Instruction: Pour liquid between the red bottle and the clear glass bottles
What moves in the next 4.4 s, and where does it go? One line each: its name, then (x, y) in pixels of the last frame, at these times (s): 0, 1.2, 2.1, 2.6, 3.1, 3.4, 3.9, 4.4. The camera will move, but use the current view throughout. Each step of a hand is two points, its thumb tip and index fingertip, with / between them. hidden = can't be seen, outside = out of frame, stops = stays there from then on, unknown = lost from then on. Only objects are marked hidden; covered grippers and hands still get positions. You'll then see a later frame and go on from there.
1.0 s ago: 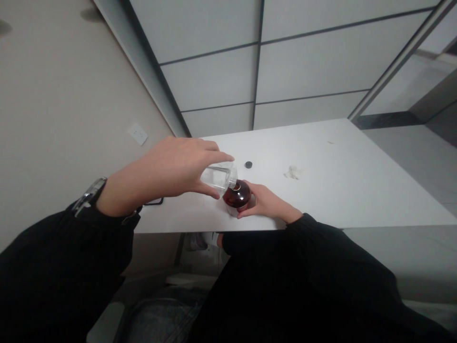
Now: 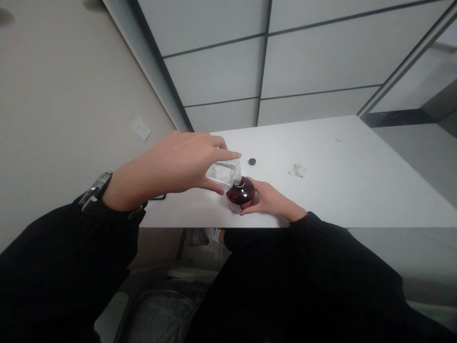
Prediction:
clear square glass bottle: (224, 172) (226, 173) (228, 173) (230, 173) (234, 174) (234, 176) (236, 176) (240, 175)
left hand: (227, 185)/(238, 158) (228, 184)/(238, 160) (226, 183)/(240, 161) (229, 183)/(243, 163) (233, 185)/(247, 165) (230, 184)/(246, 165) (234, 187)/(250, 163) (244, 190)/(247, 169)

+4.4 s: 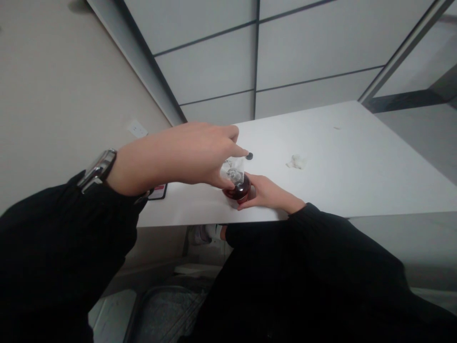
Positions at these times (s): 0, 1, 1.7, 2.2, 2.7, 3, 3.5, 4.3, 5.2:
dark red round bottle: (239, 190) (238, 190) (238, 191) (238, 191) (237, 186) (236, 187) (237, 188) (246, 182) (246, 186)
clear square glass bottle: (231, 170) (241, 171) (245, 177) (246, 178) (226, 166) (214, 170) (204, 174) hidden hidden
clear square glass bottle: hidden hidden hidden hidden hidden (229, 164) (229, 164) (227, 167) (210, 169)
left hand: (236, 184)/(239, 163) (234, 183)/(238, 169) (240, 185)/(239, 174) (238, 182)/(237, 175) (231, 183)/(238, 157) (226, 184)/(236, 154) (203, 184)/(202, 161) (230, 180)/(228, 160) (213, 182)/(208, 160)
right hand: (235, 210)/(229, 178) (237, 209)/(231, 181) (237, 210)/(230, 180) (236, 209)/(230, 180) (237, 209)/(228, 175) (236, 210)/(228, 174) (235, 212)/(229, 182) (240, 201)/(238, 178) (244, 205)/(238, 176)

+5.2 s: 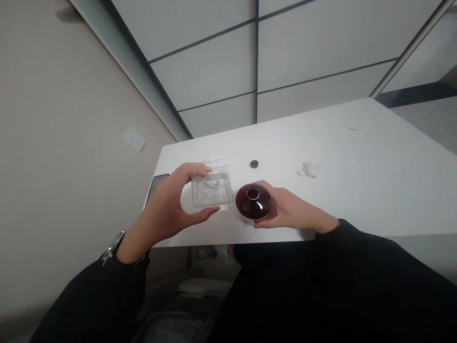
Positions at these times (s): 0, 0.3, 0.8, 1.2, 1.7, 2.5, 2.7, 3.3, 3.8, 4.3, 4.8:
dark red round bottle: (253, 202) (247, 204) stops
clear square glass bottle: (211, 190) (212, 199) (208, 204) (211, 203) (211, 203) (210, 202) (210, 203) (210, 202) (211, 202) stops
left hand: (215, 203)/(207, 178) (212, 211)/(215, 188) (215, 216)/(219, 195) (218, 215)/(224, 195) (221, 215)/(223, 195) (216, 213)/(222, 194) (214, 213)/(221, 194) (213, 210)/(221, 193) (214, 210)/(223, 193) (221, 209)/(225, 195) (221, 210)/(229, 194)
right hand: (252, 226)/(243, 191) (246, 232)/(236, 193) (242, 235)/(231, 188) stops

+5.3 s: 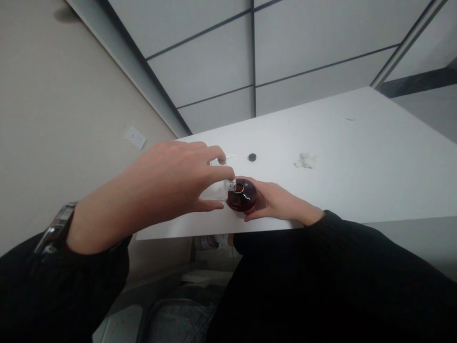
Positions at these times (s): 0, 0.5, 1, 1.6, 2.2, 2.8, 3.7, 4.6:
clear square glass bottle: (214, 191) (214, 190) (216, 189) (219, 189) (220, 189) (222, 186) (227, 186) (230, 188)
left hand: (220, 197)/(225, 184) (226, 199)/(229, 184) (224, 198)/(228, 183) (226, 197)/(232, 185) (228, 199)/(233, 185) (214, 188)/(225, 170) (228, 192)/(231, 180) (231, 197)/(238, 180)

